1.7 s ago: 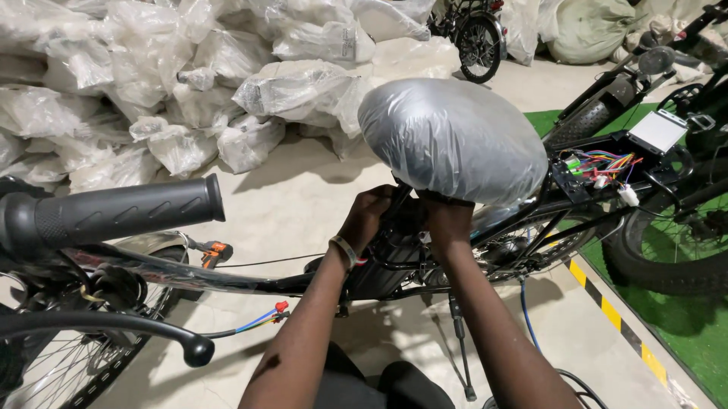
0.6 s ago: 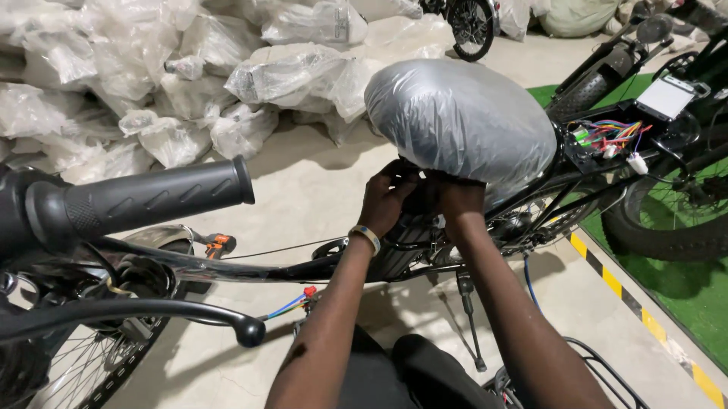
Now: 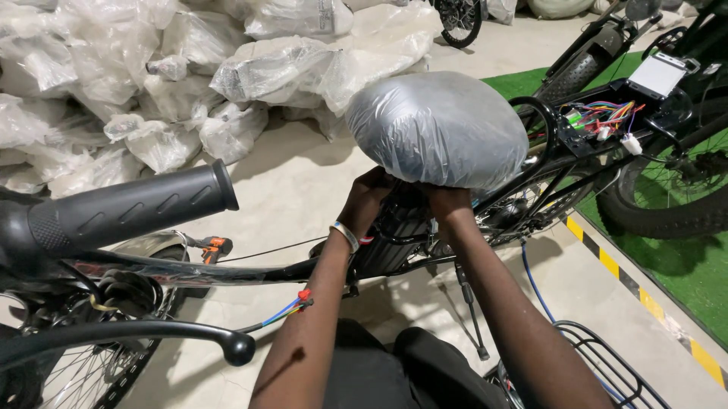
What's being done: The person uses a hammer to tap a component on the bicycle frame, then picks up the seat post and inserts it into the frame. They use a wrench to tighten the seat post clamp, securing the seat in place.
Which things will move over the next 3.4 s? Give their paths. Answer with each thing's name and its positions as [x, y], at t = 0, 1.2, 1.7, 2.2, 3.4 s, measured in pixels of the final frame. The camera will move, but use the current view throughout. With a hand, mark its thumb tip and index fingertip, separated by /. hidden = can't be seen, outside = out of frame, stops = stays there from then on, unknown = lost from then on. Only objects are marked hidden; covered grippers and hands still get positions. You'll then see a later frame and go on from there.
left hand: [395, 188]/[402, 174] [401, 181]/[409, 187] [406, 181]/[411, 189] [395, 189]/[407, 179] [396, 191]/[411, 181]
right hand: [420, 161]/[430, 161] [394, 218]/[390, 224] [390, 209]/[397, 220] [390, 207]/[398, 216] [395, 246]/[405, 268]

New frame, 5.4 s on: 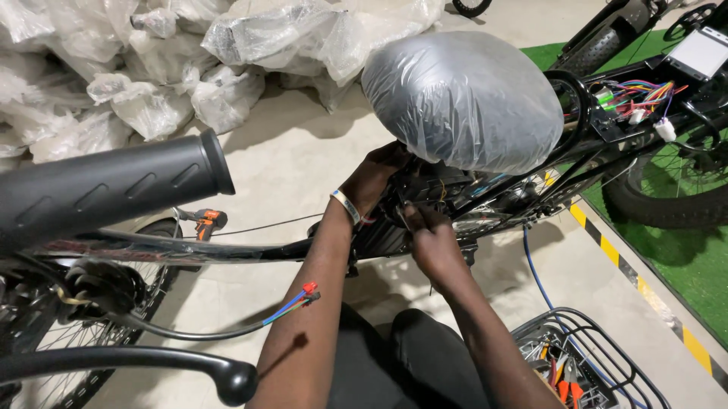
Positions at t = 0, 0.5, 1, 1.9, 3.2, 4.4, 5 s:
folding metal hex key tool: [403, 217] [407, 230] [408, 230] [404, 232] [415, 237] [413, 235] [409, 245]
right hand: [407, 222]/[405, 237] [413, 211]/[412, 207] [411, 207]/[400, 216] [408, 218]/[405, 218] [417, 228]/[415, 228] [417, 217]/[422, 231] [407, 224]/[401, 222]

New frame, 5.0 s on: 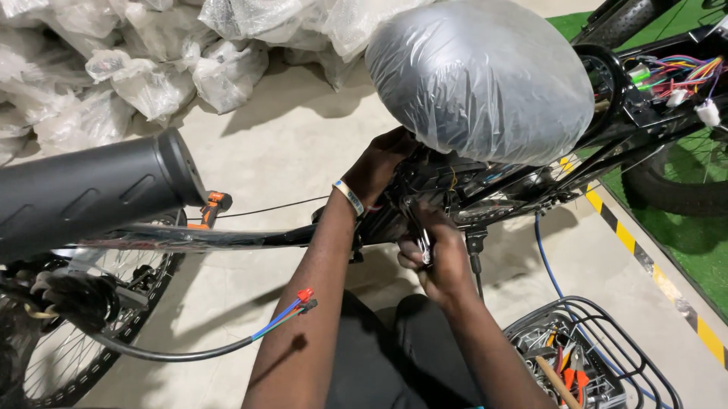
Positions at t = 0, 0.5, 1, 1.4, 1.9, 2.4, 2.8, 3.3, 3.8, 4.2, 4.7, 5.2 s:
folding metal hex key tool: [419, 234] [416, 232] [412, 222] [417, 222] [425, 222] [424, 219] [418, 222] [406, 228] [410, 223] [413, 230] [407, 229] [409, 216]
right hand: [417, 212]/[411, 208] [427, 203]/[418, 209] [402, 204]/[398, 222] [425, 202]/[410, 205] [408, 211]/[408, 196] [409, 209]/[414, 194] [398, 213]/[406, 196] [407, 201]/[406, 200] [413, 217]/[406, 231] [420, 212]/[409, 223] [418, 214]/[417, 201] [414, 195]/[409, 212]

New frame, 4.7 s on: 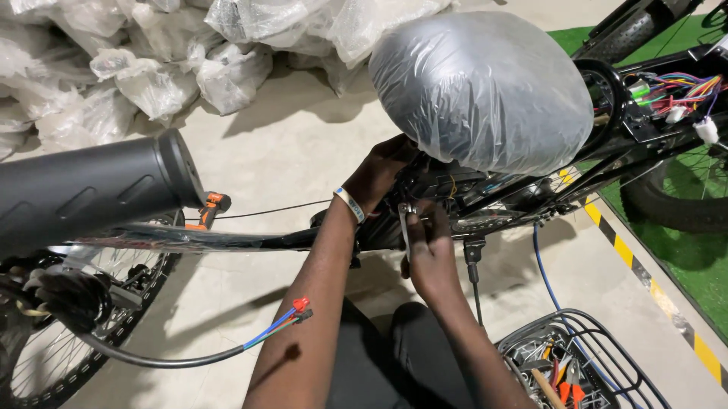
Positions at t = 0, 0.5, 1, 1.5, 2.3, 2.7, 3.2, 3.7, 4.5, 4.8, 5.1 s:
folding metal hex key tool: [405, 233] [407, 219] [416, 211] [389, 229] [414, 228] [417, 229] [415, 220] [412, 219] [417, 206] [416, 216] [392, 227]
left hand: [413, 154]/[427, 153] [415, 153]/[429, 152] [418, 151]/[433, 150] [413, 152]/[427, 151] [419, 161]/[435, 152] [419, 163]/[438, 145] [424, 166]/[436, 145] [423, 167]/[438, 148] [417, 167]/[433, 153] stops
right hand: [416, 218]/[416, 205] [413, 198]/[407, 215] [421, 221]/[412, 192] [420, 200]/[391, 209] [399, 223]/[404, 197] [402, 225]/[406, 203] [410, 240]/[427, 242] [407, 237]/[429, 238] [412, 212]/[414, 192] [410, 212]/[412, 197] [419, 209]/[398, 206]

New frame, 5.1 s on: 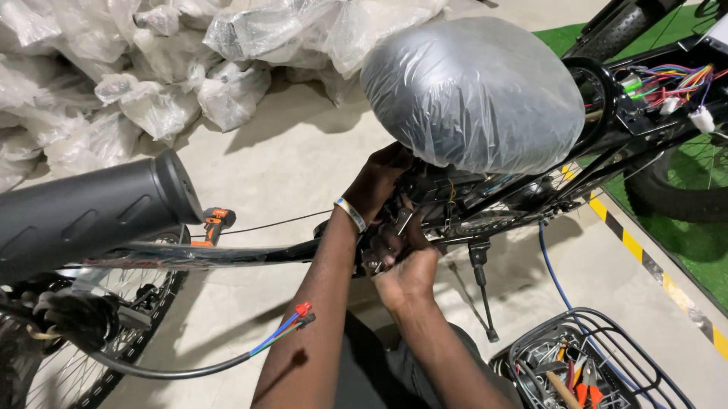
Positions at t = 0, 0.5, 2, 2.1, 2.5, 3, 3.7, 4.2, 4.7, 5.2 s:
folding metal hex key tool: [397, 233] [421, 237] [415, 237] [408, 237] [422, 234] [423, 234] [412, 225] [423, 213] [402, 231] [418, 234]
left hand: [416, 173]/[427, 163] [421, 174]/[434, 165] [424, 157]/[434, 144] [424, 158]/[433, 145] [423, 161]/[431, 143] [423, 164]/[430, 142] [421, 160]/[428, 141] [420, 163]/[429, 147] [420, 164]/[430, 151] [420, 169]/[429, 159]
right hand: [423, 214]/[401, 212] [412, 235]/[419, 214] [422, 216]/[408, 215] [422, 217]/[410, 213] [424, 207]/[426, 230] [428, 222]/[412, 228] [414, 218]/[410, 204] [422, 231]/[418, 203] [420, 226]/[402, 217] [428, 217]/[416, 208]

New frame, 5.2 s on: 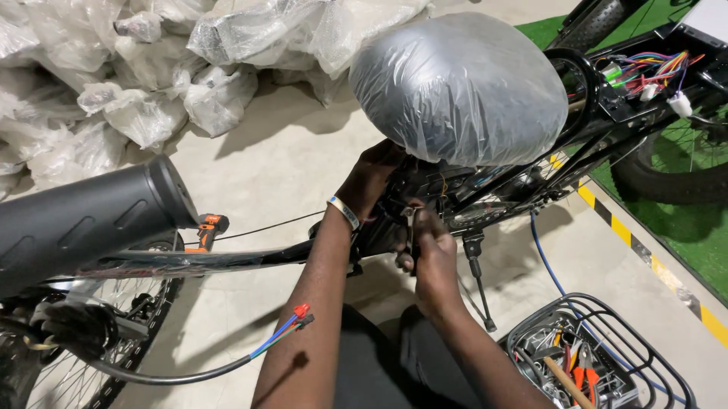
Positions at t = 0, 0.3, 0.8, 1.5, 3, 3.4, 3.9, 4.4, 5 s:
folding metal hex key tool: [411, 231] [410, 222] [399, 258] [413, 229] [390, 226] [395, 232] [417, 217] [408, 208] [414, 212]
right hand: [420, 213]/[408, 205] [403, 221]/[402, 202] [394, 244]/[395, 228] [399, 233]/[403, 213] [403, 213]/[393, 207] [412, 214]/[396, 203] [404, 214]/[404, 190] [403, 211]/[402, 195] [401, 208]/[401, 188]

